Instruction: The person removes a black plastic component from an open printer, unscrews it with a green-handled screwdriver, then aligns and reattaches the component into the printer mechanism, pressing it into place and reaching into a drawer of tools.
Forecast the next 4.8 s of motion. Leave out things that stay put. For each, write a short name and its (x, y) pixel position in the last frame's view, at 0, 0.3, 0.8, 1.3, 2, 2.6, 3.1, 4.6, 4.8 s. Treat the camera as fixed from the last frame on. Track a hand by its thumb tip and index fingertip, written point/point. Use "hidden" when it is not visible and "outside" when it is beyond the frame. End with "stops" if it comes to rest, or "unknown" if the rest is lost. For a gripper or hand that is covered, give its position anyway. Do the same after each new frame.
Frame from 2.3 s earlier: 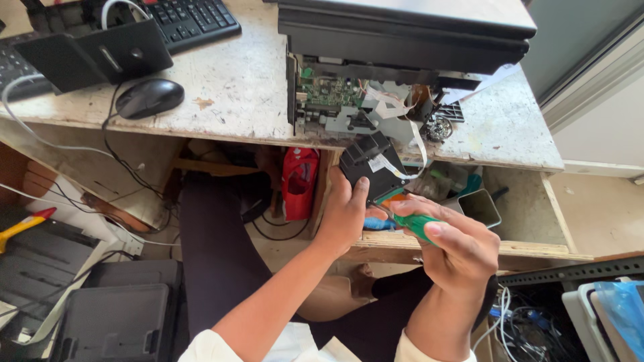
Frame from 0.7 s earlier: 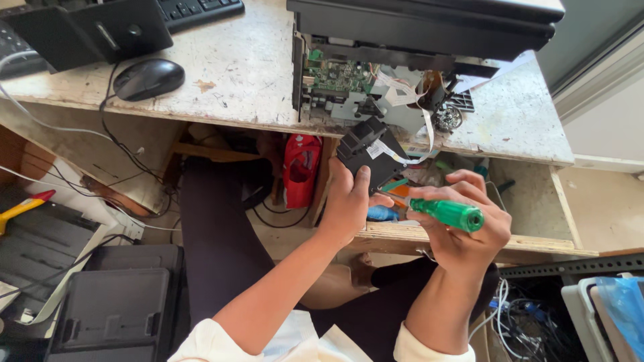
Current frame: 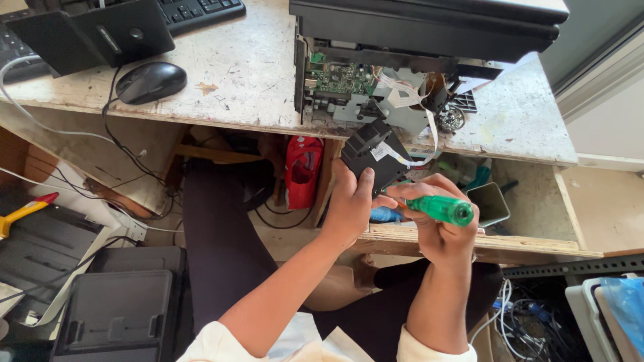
black plastic control panel: (375, 157) (376, 158) (377, 155) (377, 156) (373, 156) (370, 160) (406, 164) (396, 166) (395, 167)
green-handled screwdriver: (433, 207) (434, 209) (431, 210) (438, 214) (514, 190) (417, 261) (532, 233) (493, 134) (491, 135)
left hand: (369, 170)/(362, 162) (370, 172)/(363, 162) (369, 168)/(359, 156) (368, 171)/(359, 161) (365, 165)/(360, 161) (368, 176)/(355, 146) (387, 187)/(360, 173) (389, 186)/(361, 139) (389, 187)/(360, 139)
right hand: (408, 201)/(405, 193) (412, 199)/(410, 189) (408, 201)/(394, 195) (396, 196)/(393, 193) (462, 189)/(454, 186) (366, 203)/(413, 219) (452, 179)/(469, 210) (480, 175)/(480, 159) (461, 183)/(468, 165)

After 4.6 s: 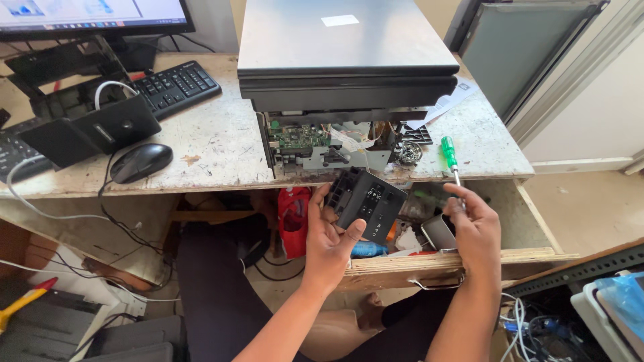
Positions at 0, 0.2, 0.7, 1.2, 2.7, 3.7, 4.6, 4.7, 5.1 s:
black plastic control panel: (367, 203) (367, 204) (367, 204) (371, 205) (455, 211) (445, 219) (439, 223) stops
green-handled screwdriver: (451, 161) (449, 162) (445, 153) (447, 147) stops
printer scanner lid: (344, 48) (344, 48) (344, 48) (344, 48) (344, 48) (332, 18) (318, 42) (321, 42) (313, 49)
left hand: (363, 223)/(332, 184) (363, 224)/(332, 184) (363, 226)/(332, 187) (367, 225)/(335, 183) (366, 235)/(363, 229) (422, 124)/(457, 101) outside outside outside
right hand: (449, 199)/(447, 185) (435, 209)/(438, 192) (453, 204)/(449, 189) (441, 202)/(454, 177) (453, 232)/(483, 180) (452, 242)/(462, 191) (442, 243)/(451, 195) (442, 244)/(450, 196) (440, 244)/(457, 199)

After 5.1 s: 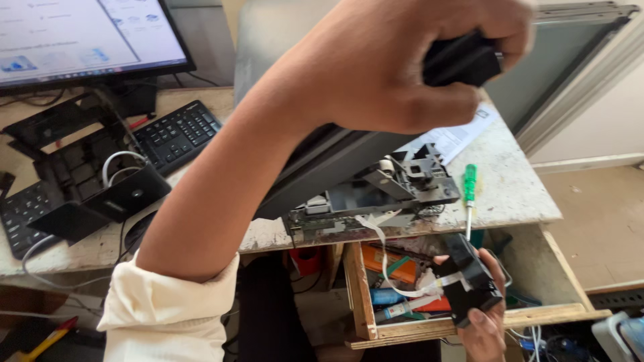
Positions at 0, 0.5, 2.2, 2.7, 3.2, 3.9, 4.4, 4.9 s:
black plastic control panel: (467, 280) (472, 275) (475, 170) (468, 159) (470, 154) (458, 165) (455, 173) (438, 158)
printer scanner lid: (337, 136) (318, 147) (334, 119) hidden hidden (348, 92) stops
left hand: (463, 97)/(492, 54) (496, 77)/(515, 61) (434, 118)/(448, 83) unknown
right hand: (468, 306)/(481, 247) (483, 299)/(487, 241) (480, 208)/(492, 148) (456, 199)/(485, 140) (454, 183)/(488, 131) (464, 200)/(473, 142) (473, 207)/(461, 148) (449, 196)/(447, 137)

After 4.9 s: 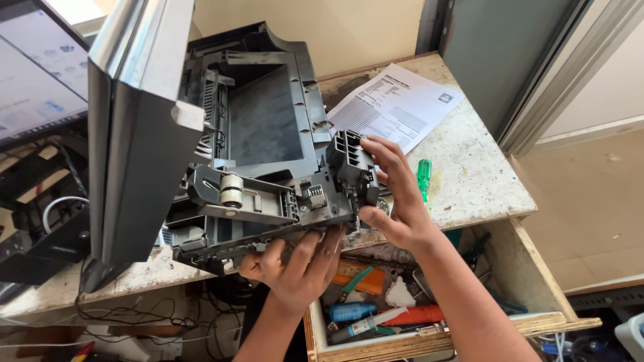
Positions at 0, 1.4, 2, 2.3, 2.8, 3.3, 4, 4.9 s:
black plastic control panel: (352, 169) (363, 172) (374, 167) (367, 172) (366, 174) (362, 173) (352, 172) (383, 189)
black printer body: (260, 161) (260, 161) (260, 161) (260, 161) (260, 161) (260, 161) (260, 161) (282, 207)
left hand: (336, 235)/(336, 231) (339, 231)/(339, 228) (343, 224)/(339, 224) (340, 228)/(341, 226) (349, 238)/(347, 231) (335, 255)/(329, 253) (309, 240)/(304, 223) (318, 244)/(317, 231)
right hand: (361, 212)/(366, 142) (386, 204)/(379, 144) (393, 200)/(390, 142) (389, 206)/(383, 147) (392, 212)/(381, 154) (387, 209)/(374, 148) (384, 206)/(361, 149) (391, 222)/(375, 164)

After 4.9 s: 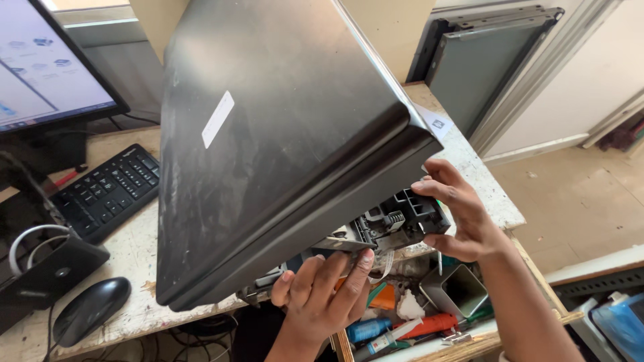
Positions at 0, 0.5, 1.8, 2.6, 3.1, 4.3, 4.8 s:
black plastic control panel: (421, 211) (425, 217) (422, 212) (345, 253) (346, 261) (342, 244) (340, 240)
black printer body: (352, 233) (365, 236) (352, 235) (264, 214) (263, 194) stops
printed paper sheet: (433, 123) (433, 123) (433, 123) (433, 123) (433, 123) (398, 152) (417, 150)
left hand: (362, 266)/(368, 254) (363, 272)/(370, 258) (370, 271)/(367, 254) (265, 301)/(255, 295) (402, 320)/(321, 249) (363, 277)/(336, 234) (362, 280)/(336, 236)
right hand: (429, 241)/(414, 188) (433, 242)/(413, 194) (431, 241)/(414, 189) (351, 319)/(339, 236) (373, 305)/(336, 233) (415, 183)/(437, 164) (406, 196)/(422, 163)

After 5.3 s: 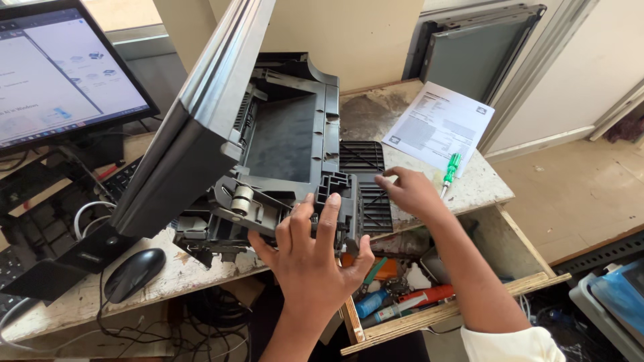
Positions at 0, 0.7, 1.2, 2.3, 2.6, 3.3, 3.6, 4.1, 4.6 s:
black plastic control panel: (338, 202) (342, 207) (335, 214) (197, 243) (205, 238) (204, 238) (197, 235) (217, 231) (215, 233)
black printer body: (277, 156) (276, 164) (279, 164) (311, 166) (303, 175) stops
left hand: (361, 239)/(337, 199) (363, 237)/(338, 199) (354, 248)/(330, 209) (175, 264)/(194, 218) (177, 276)/(198, 229) (174, 261)/(150, 200) (175, 264)/(152, 200) (161, 256)/(158, 196) (173, 260)/(155, 193)
right hand: (382, 173)/(395, 171) (356, 142)/(348, 128) (326, 85)/(335, 77) (285, 267)/(291, 202) (232, 265)/(227, 204) (242, 267)/(245, 217) (232, 259)/(235, 208) (253, 251)/(261, 200) (246, 244)/(264, 195)

